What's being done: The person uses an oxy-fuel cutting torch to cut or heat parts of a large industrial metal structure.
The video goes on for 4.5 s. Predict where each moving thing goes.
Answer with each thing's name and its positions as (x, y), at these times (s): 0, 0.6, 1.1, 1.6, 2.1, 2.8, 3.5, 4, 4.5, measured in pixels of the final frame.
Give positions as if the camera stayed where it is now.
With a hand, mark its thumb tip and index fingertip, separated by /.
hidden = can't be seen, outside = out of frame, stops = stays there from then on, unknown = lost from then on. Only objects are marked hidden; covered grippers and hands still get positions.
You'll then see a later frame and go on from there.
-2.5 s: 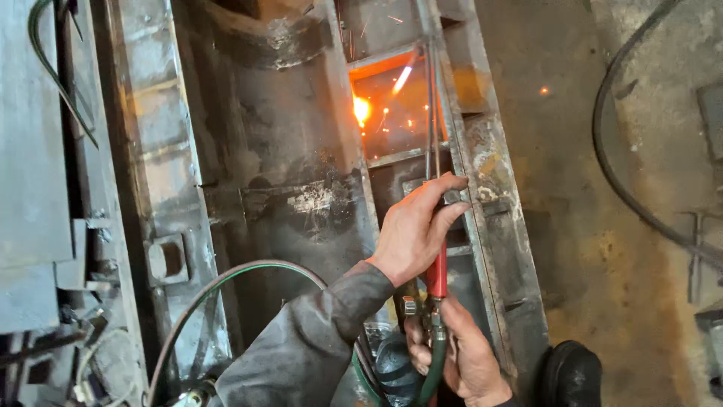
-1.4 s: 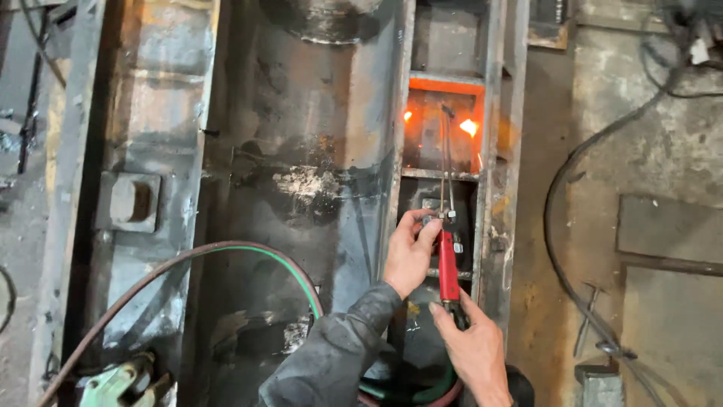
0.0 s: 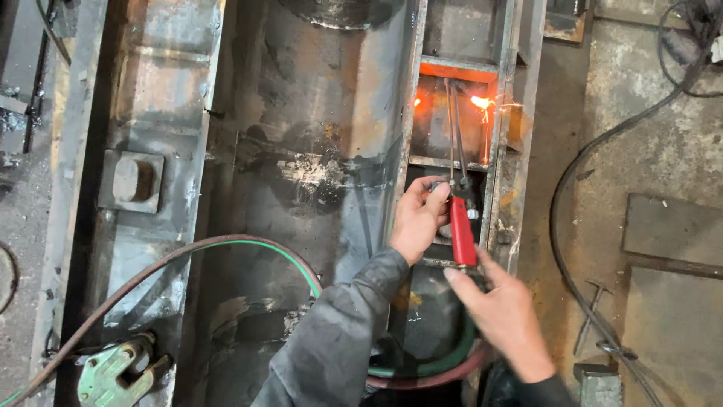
red-handled cutting torch: (459, 206) (495, 227) stops
left hand: (444, 187)/(444, 182) (479, 217)/(479, 210) (477, 215)/(478, 208) (476, 214)/(477, 209) (477, 213)/(478, 208) stops
right hand: (451, 275)/(472, 246) (507, 302)/(526, 271) (500, 306)/(520, 277) (494, 306)/(517, 279) (493, 304)/(512, 277) (492, 302)/(511, 275) (494, 306)/(516, 279) stops

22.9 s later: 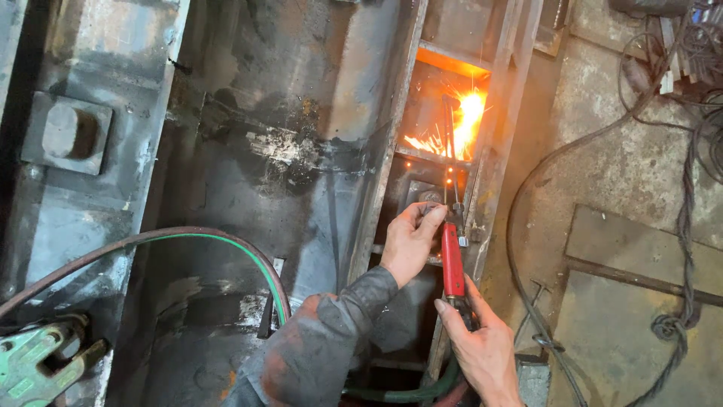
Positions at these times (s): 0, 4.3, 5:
red-handled cutting torch: (450, 230) hidden (481, 306)
green and red twin gas hose: (203, 232) (203, 232) (409, 299)
left hand: (441, 211)/(442, 211) outside/(377, 391) outside

